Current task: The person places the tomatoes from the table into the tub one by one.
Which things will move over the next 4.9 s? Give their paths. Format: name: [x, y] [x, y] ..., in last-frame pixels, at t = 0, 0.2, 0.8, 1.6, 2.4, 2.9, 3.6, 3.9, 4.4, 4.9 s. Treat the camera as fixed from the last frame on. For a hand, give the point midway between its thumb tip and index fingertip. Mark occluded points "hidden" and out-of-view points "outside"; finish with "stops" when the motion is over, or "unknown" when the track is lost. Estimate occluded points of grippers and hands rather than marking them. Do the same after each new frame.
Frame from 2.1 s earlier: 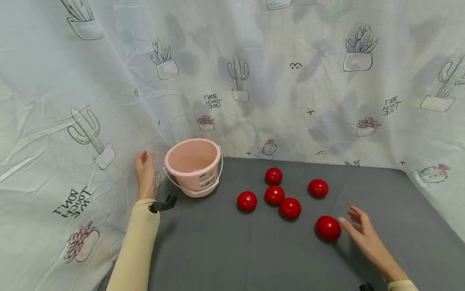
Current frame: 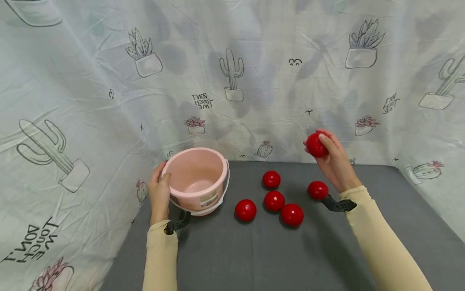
red tomato: [318, 145] [314, 134] [298, 116] [251, 120] [216, 132] [206, 138] [200, 146] [197, 151] [198, 157] [198, 159]
right hand: [317, 132] [313, 120] [297, 100] [247, 104] [209, 121] [200, 127] [189, 140] [185, 147] [184, 156] [184, 160]

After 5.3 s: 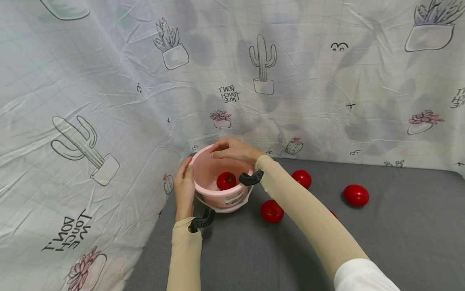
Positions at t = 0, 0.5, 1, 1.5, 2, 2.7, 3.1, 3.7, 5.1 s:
right hand: [208, 154] [207, 155] [222, 134] [332, 115] [360, 153] [367, 174] [363, 180] [360, 181] [347, 186]

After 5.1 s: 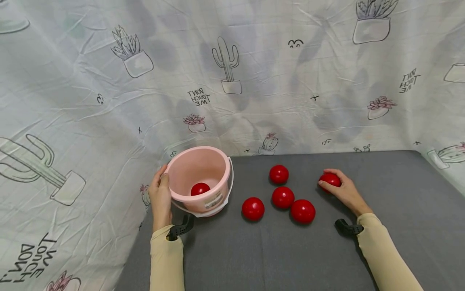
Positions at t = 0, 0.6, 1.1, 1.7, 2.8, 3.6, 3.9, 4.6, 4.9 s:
red tomato: [330, 182] [336, 181] [344, 179] [322, 154] [246, 122] [200, 142] [197, 148] [196, 158] [195, 158]
right hand: [322, 177] [330, 173] [342, 170] [322, 144] [238, 111] [190, 134] [184, 142] [182, 157] [181, 157]

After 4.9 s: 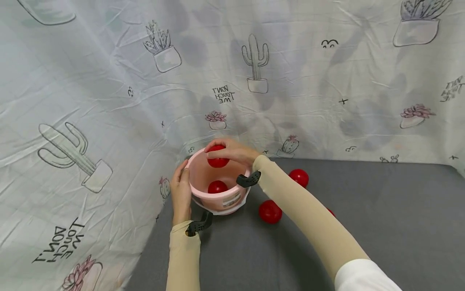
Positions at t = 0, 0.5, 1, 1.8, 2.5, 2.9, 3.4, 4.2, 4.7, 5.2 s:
red tomato: [217, 156] [227, 189] hidden hidden hidden hidden hidden hidden hidden hidden
right hand: [203, 154] [201, 153] [202, 148] [271, 139] [302, 164] [321, 182] [332, 199] [318, 211] [313, 214] [311, 214]

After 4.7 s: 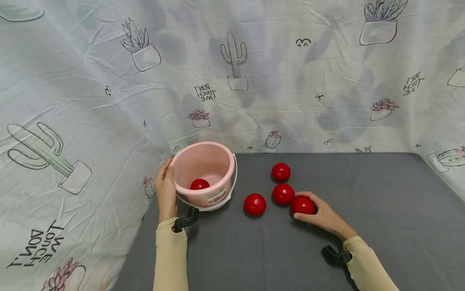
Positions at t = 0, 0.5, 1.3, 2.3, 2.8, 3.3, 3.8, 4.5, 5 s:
red tomato: [303, 208] [302, 207] [311, 202] [316, 198] [317, 198] [318, 197] [313, 184] [296, 140] [267, 119]
right hand: [294, 206] [293, 206] [303, 197] [310, 193] [311, 192] [313, 191] [308, 178] [291, 132] [259, 110]

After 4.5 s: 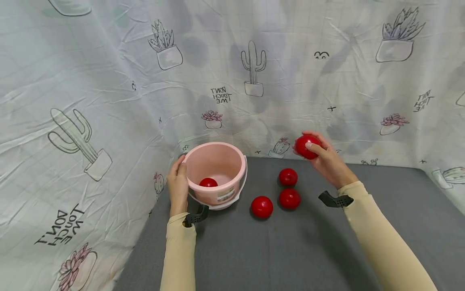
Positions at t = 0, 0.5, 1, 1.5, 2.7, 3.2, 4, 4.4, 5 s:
red tomato: [308, 146] [282, 124] [249, 122] [221, 131] [206, 153] [206, 162] [209, 174] [225, 177] [225, 177]
right hand: [304, 138] [275, 115] [241, 115] [210, 125] [194, 152] [193, 165] [196, 170] [194, 166] [198, 143]

